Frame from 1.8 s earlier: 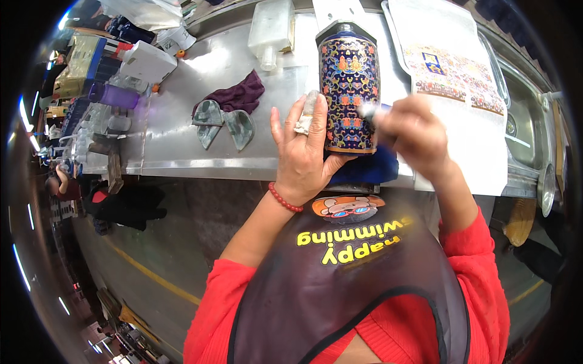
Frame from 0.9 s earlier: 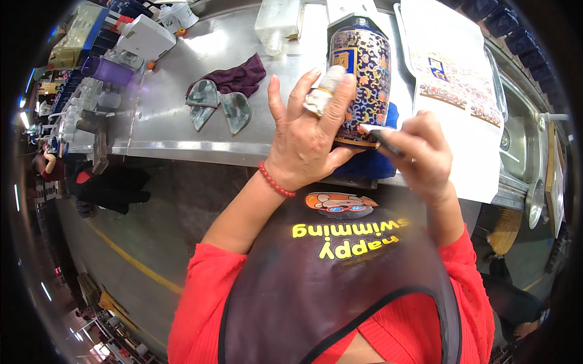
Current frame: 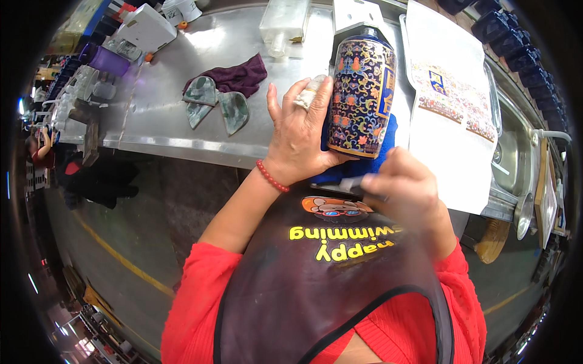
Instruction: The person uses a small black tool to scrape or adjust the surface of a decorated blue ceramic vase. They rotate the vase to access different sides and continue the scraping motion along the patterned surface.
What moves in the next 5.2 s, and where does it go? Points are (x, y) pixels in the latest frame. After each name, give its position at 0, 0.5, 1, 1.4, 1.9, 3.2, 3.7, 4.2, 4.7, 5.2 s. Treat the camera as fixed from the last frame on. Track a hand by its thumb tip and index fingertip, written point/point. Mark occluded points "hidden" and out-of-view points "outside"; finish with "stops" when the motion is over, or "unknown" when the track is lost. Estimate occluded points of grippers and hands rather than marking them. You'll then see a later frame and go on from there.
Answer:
small black scraper: (357, 185) (361, 187) (397, 96) (402, 106) (400, 122) (355, 193) (358, 175) (398, 160) (390, 148) (391, 146)
left hand: (358, 156)/(332, 74) (358, 157)/(340, 78) (356, 158)/(328, 81) (364, 160)/(334, 79) (359, 163)/(331, 83) (354, 159)/(343, 86) (365, 155)/(357, 81) (348, 163)/(350, 83) (354, 156)/(342, 81) (349, 183)/(363, 163)
right hand: (369, 182)/(368, 173) (372, 193)/(371, 180) (392, 105)/(392, 87) (389, 108)/(395, 102) (395, 107)/(395, 108) (370, 198)/(362, 189) (370, 187)/(364, 178) (388, 163)/(392, 150) (385, 141)/(389, 138) (385, 138)/(389, 138)

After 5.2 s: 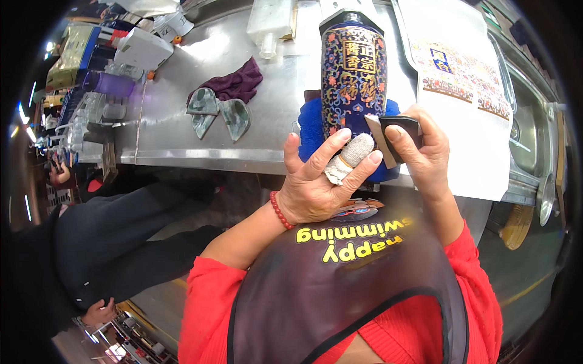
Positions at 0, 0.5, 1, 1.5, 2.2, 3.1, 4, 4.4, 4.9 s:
small black scraper: (393, 136) (393, 135) (396, 135) (402, 134) (374, 37) (386, 65) (399, 100) (415, 128) (422, 131)
left hand: (354, 178)/(367, 157) (360, 182)/(373, 160) (331, 174)/(325, 136) (363, 183)/(372, 151) (321, 79)/(316, 36) (343, 77)/(353, 45) (325, 86)/(335, 49) (319, 86)/(320, 51) (301, 9)/(321, 20)
right hand: (385, 129)/(391, 128) (385, 129)/(390, 127) (390, 127)/(395, 130) (399, 126)/(401, 132) (371, 48)/(385, 39) (383, 78)/(389, 65) (391, 111)/(397, 100) (411, 127)/(413, 123) (417, 133)/(420, 106)

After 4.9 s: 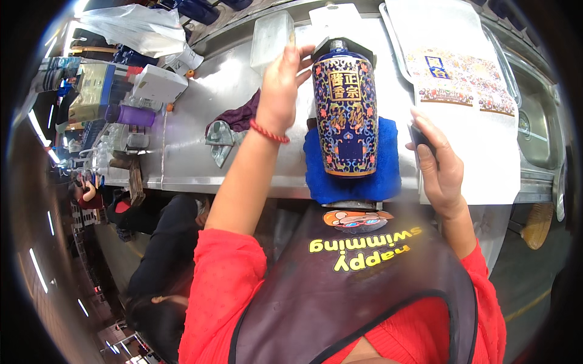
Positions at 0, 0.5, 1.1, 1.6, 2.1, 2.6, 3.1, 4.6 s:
decorated blue ceramic vase: (345, 112) (343, 111) (320, 142) (312, 162) (310, 173) (303, 182) (266, 204) (174, 160)
small black scraper: (419, 146) hidden hidden hidden (395, 157) (347, 176) (369, 154) (466, 110)
left hand: (290, 43)/(314, 48) (326, 37)/(351, 54) (283, 91)/(290, 83) (257, 122)/(260, 116) (259, 152)/(256, 149) (279, 165)/(266, 156) (227, 195)/(213, 184) (150, 152)/(144, 159)
right hand: (416, 148)/(414, 121) (366, 171)/(380, 123) (372, 176)/(376, 132) (379, 166)/(373, 133) (400, 147)/(392, 129) (354, 141)/(332, 129) (379, 128)/(355, 104) (470, 90)/(447, 71)

